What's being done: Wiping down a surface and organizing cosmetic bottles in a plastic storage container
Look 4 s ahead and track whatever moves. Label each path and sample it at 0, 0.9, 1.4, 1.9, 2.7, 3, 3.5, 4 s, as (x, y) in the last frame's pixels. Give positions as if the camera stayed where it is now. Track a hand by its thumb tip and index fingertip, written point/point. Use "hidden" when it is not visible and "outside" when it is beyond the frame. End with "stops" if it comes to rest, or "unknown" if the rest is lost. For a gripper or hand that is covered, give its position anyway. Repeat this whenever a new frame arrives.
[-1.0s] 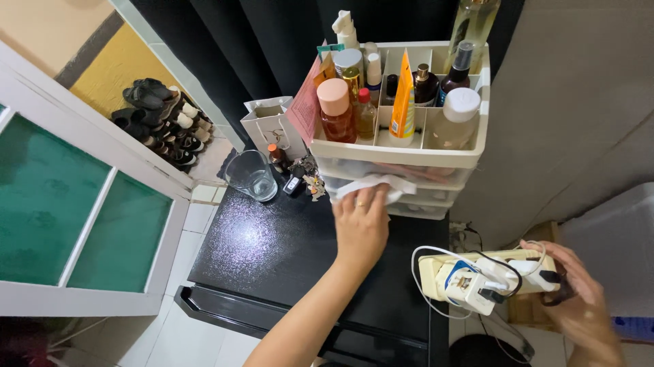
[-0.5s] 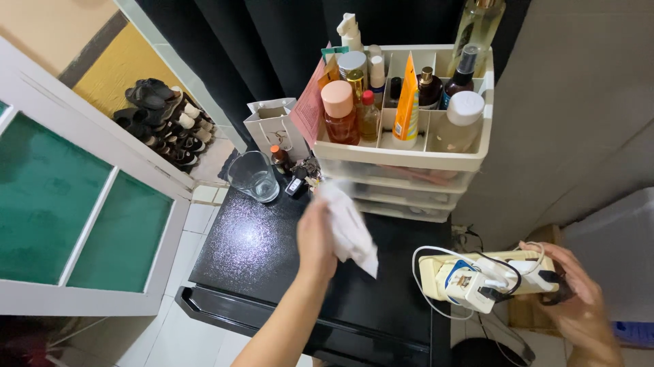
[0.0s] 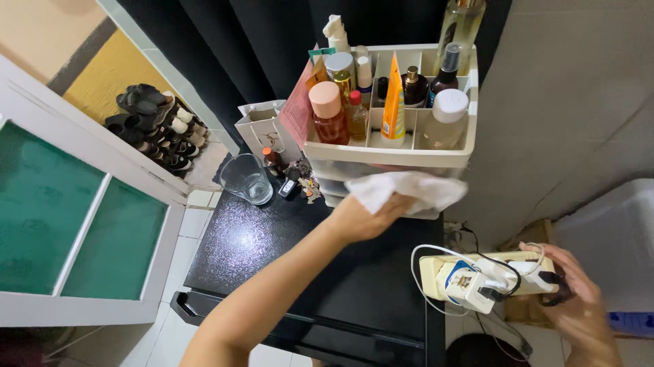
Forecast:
white cleaning wipe: (406, 190) (263, 256) (256, 251) (234, 301) (222, 291) (146, 249) (232, 213) (347, 269)
cream power strip with plugged-in chargers: (487, 276) (404, 234) (398, 228) stops
left hand: (394, 208)/(414, 198) (287, 279)/(285, 257) (280, 277)/(279, 251) (245, 314)/(242, 324) (231, 298)/(232, 297) (131, 260)/(152, 265) (243, 243)/(238, 217) (354, 316)/(362, 274)
right hand: (522, 293)/(538, 252) (429, 255)/(443, 221) (435, 251)/(458, 216) (526, 271)/(518, 250) outside/(482, 343) outside/(477, 351) (494, 357)/(489, 327) (475, 337)/(471, 315)

